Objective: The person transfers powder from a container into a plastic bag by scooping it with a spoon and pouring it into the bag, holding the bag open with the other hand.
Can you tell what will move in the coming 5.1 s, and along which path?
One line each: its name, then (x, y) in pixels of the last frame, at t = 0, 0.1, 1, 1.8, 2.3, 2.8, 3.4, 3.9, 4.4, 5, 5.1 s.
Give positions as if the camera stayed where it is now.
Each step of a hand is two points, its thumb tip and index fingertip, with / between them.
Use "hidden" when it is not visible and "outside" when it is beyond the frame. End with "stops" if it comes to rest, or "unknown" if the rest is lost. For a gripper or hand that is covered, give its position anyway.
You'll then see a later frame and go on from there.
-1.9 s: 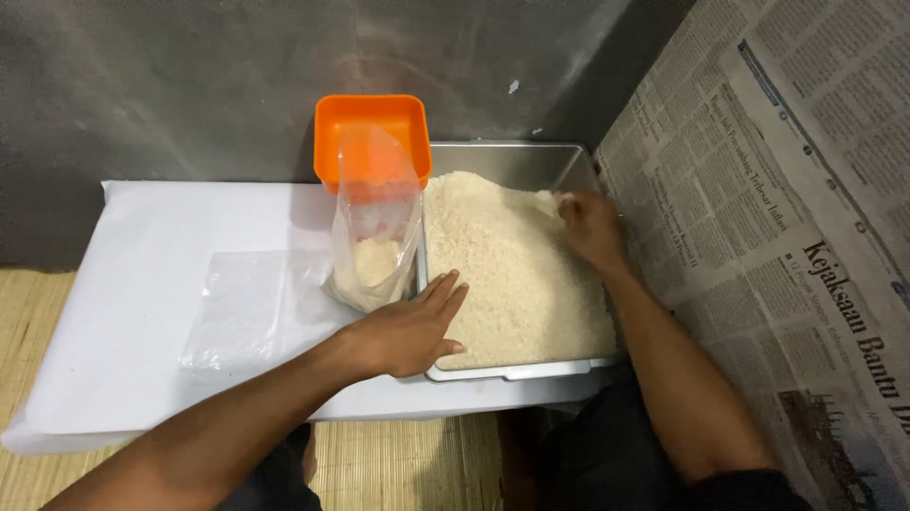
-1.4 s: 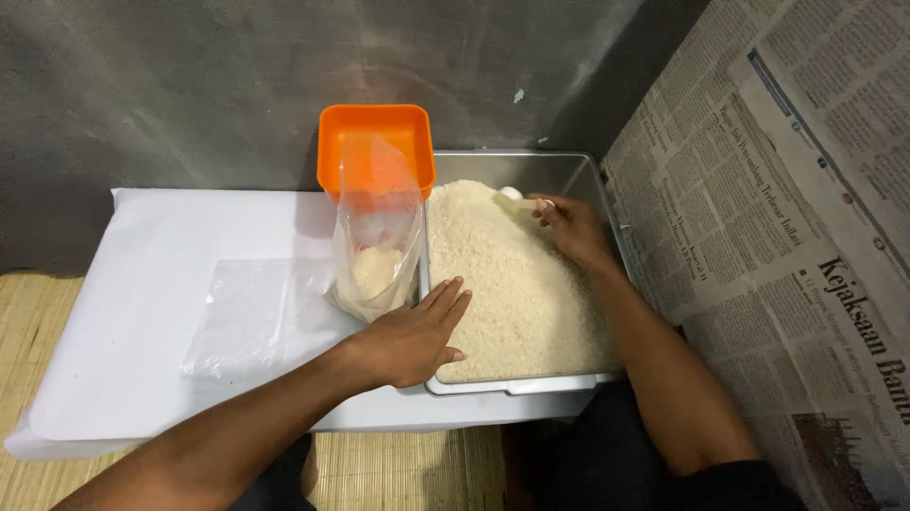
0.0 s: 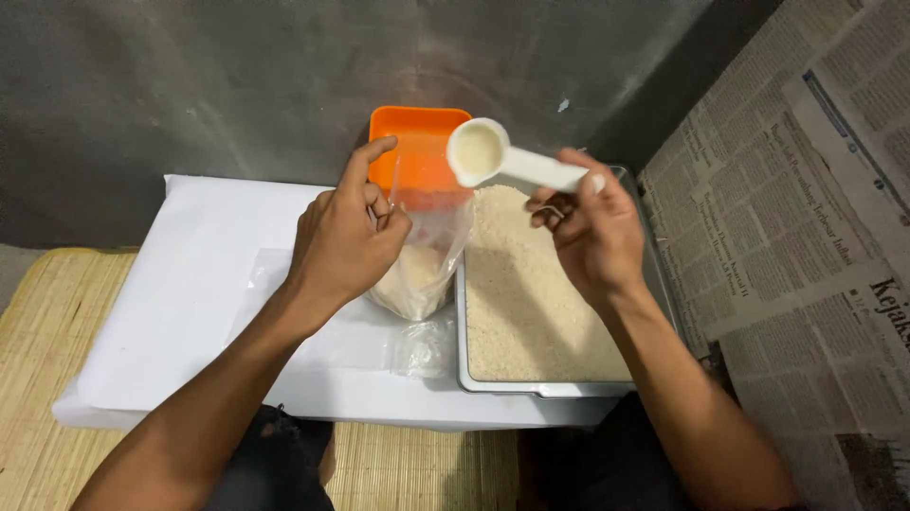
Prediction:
white plastic measuring scoop: (515, 162) (480, 190) hidden (506, 96) (380, 144) hidden hidden (408, 172) (522, 125) (485, 134) (486, 142)
clear plastic bag with powder: (424, 244) (422, 246) (412, 241) (408, 226) (401, 228) (408, 236) (406, 237) (407, 225) (413, 226) (416, 218) (417, 218)
left hand: (390, 218)/(390, 146) (382, 214)/(385, 145) (370, 213)/(367, 163) (341, 186)/(341, 128) (334, 182)/(326, 110) (339, 183)/(348, 122) (343, 180)/(348, 122) (340, 177)/(343, 121) (361, 193)/(347, 131) (341, 178)/(332, 114) (341, 181)/(344, 129)
right hand: (590, 176)/(565, 151) (536, 206)/(520, 189) (461, 215)/(461, 166) (492, 133)/(478, 114) (377, 135)/(385, 141) (409, 230)/(410, 230) (417, 238)/(414, 234) (425, 166)/(417, 163) (508, 128)/(519, 118) (475, 160)/(467, 133) (475, 164)/(472, 137)

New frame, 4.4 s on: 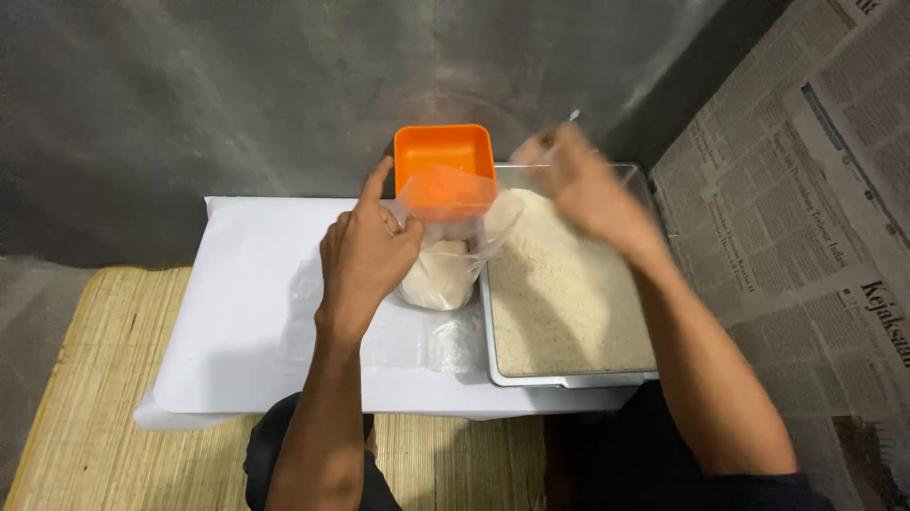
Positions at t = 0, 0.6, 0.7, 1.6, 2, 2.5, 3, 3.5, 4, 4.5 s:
white plastic measuring scoop: (540, 153) (506, 162) (508, 170) (602, 177) (607, 211) (599, 218) (607, 218) (576, 221) (600, 219) (597, 190)
clear plastic bag with powder: (445, 246) (447, 238) (447, 238) (446, 245) (446, 245) (446, 245) (446, 245) (446, 245) (446, 245) (462, 258)
left hand: (403, 225)/(385, 169) (385, 213)/(373, 156) (385, 215)/(383, 168) (264, 177)/(225, 128) (482, 275)/(488, 303) (534, 351)/(547, 331) (527, 332)/(542, 301) (515, 337)/(519, 294) (542, 351)/(549, 338) (470, 250)/(441, 228)
right hand: (528, 159)/(536, 146) (499, 186)/(490, 161) (500, 190)/(495, 165) (607, 188)/(585, 179) (605, 207)/(607, 214) (594, 225)/(596, 227) (619, 208)/(612, 224) (604, 201)/(589, 211) (642, 201)/(621, 205) (653, 193)/(627, 183)

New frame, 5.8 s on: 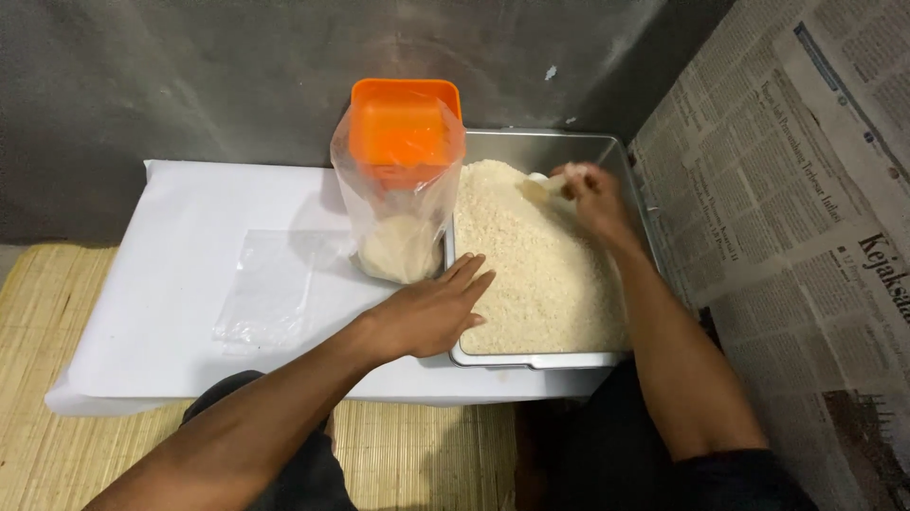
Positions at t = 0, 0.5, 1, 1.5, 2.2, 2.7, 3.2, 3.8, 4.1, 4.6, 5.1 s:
white plastic measuring scoop: (549, 185) (560, 190) (592, 176) (584, 177) (462, 142) (574, 185) (574, 176) (544, 183) (578, 177) (580, 190) (537, 111)
clear plastic bag with powder: (398, 194) (398, 194) (398, 194) (398, 194) (416, 209) (393, 212) (393, 212) (393, 212) (393, 212) (393, 212) (410, 210)
left hand: (477, 320)/(488, 276) (462, 316)/(479, 274) (477, 315)/(502, 281) (464, 226)/(451, 170) (419, 201)/(414, 195) (497, 300)/(498, 289) (466, 305)/(489, 281) (467, 304)/(478, 271) (477, 310)/(499, 283) (461, 237)/(437, 172) (409, 201)/(402, 198)
right hand: (572, 172)/(561, 182) (572, 183)/(567, 196) (635, 164)/(617, 166) (629, 158)/(609, 162) (521, 176)/(503, 157) (592, 183)/(581, 183) (604, 154)/(584, 166) (571, 162)/(557, 170) (630, 155)/(604, 162) (621, 165)/(601, 173) (617, 129)/(573, 101)

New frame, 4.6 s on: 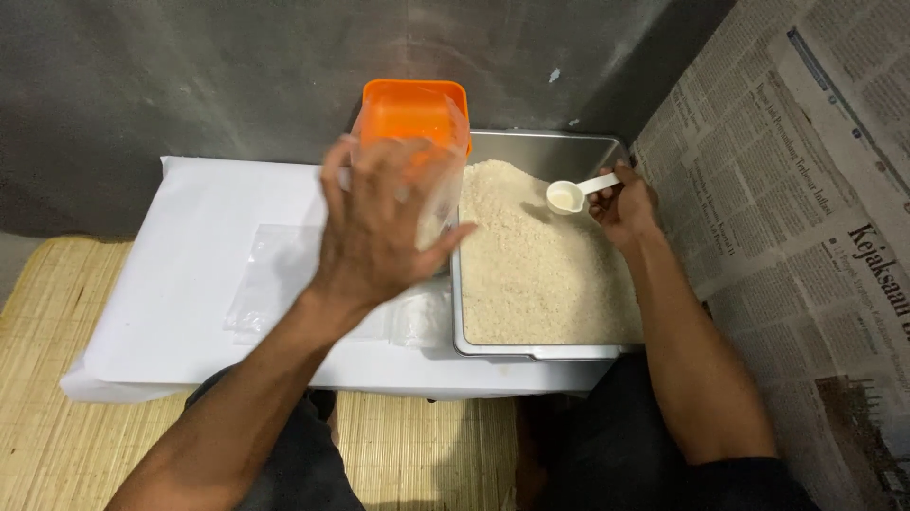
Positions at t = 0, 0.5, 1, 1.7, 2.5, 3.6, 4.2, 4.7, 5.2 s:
white plastic measuring scoop: (584, 189) (547, 107) (563, 96) (550, 185) (542, 180) (565, 133) (521, 111) (575, 200) (584, 194)
clear plastic bag with powder: (434, 192) (426, 195) (431, 191) (413, 192) (413, 192) (422, 194) (430, 195) stops
left hand: (473, 223)/(453, 160) (425, 189)/(418, 185) (447, 197)/(440, 188) (492, 312)/(495, 268) (489, 307)/(488, 257) (420, 194)/(407, 184) (431, 193)/(425, 186) (516, 314)/(522, 297) (468, 295)/(486, 262)
right hand: (625, 165)/(605, 172) (622, 124)/(581, 98) (604, 124)/(583, 115) (553, 184)/(548, 188) (564, 166)/(554, 171) (628, 131)/(595, 124) (568, 153)/(554, 131) (588, 206)/(580, 202) (596, 190)/(590, 203)

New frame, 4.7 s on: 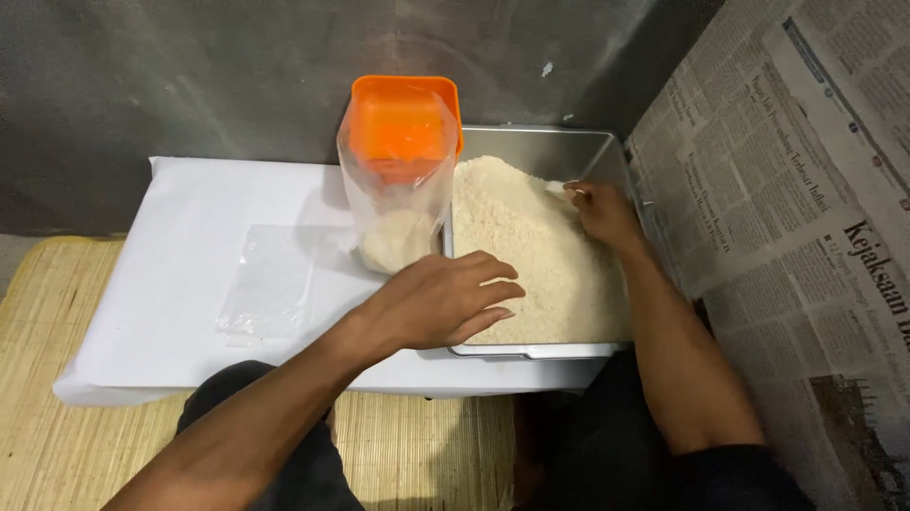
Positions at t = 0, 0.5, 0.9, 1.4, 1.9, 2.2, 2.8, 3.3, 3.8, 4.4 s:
white plastic measuring scoop: (564, 192) (573, 186) (532, 181) (567, 187) (574, 186) (533, 122) (572, 98) (569, 188) (589, 176) (571, 172)
left hand: (503, 311)/(509, 292) (456, 291)/(475, 257) (458, 292)/(475, 256) (482, 303)/(506, 274) (449, 211)/(440, 169) (404, 187)/(387, 184) (448, 225)/(447, 215) (467, 296)/(479, 258) (452, 297)/(462, 258) (453, 296)/(462, 259)
right hand: (577, 197)/(569, 194) (585, 181)/(579, 194) (555, 167)/(544, 170) (607, 160)/(586, 168) (612, 155)/(593, 167) (608, 121)/(570, 111) (606, 119)/(594, 110) (581, 196)/(569, 191) (604, 153)/(598, 177) (605, 146)/(588, 159)

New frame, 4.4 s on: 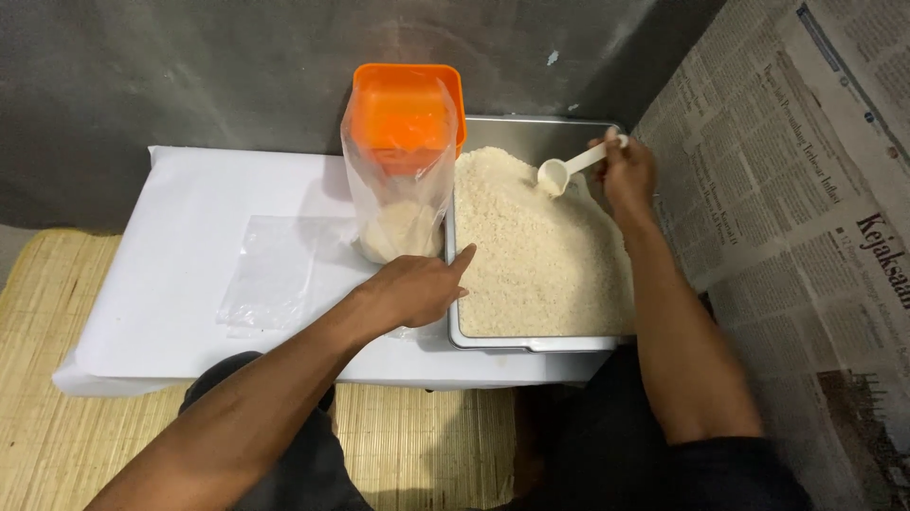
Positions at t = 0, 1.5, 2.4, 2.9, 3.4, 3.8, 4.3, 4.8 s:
white plastic measuring scoop: (576, 165) (473, 122) (574, 161) (537, 166) (581, 171) (579, 167) (564, 140) (454, 128)
clear plastic bag with powder: (400, 176) (411, 192) (391, 171) (391, 171) (391, 171) (391, 171) (404, 182) (406, 184)
left hand: (456, 289)/(466, 251) (431, 185)/(424, 175) (461, 282)/(478, 245) (463, 281)/(474, 248) (488, 297)/(507, 278) (468, 228)/(463, 185) (411, 180)/(404, 179) (421, 186)/(417, 183)
right hand: (610, 139)/(592, 151) (530, 144)/(508, 130) (599, 146)/(580, 157) (561, 154)/(549, 156) (623, 148)/(605, 156) (624, 148)/(604, 157) (621, 127)/(592, 126) (514, 158)/(491, 135)

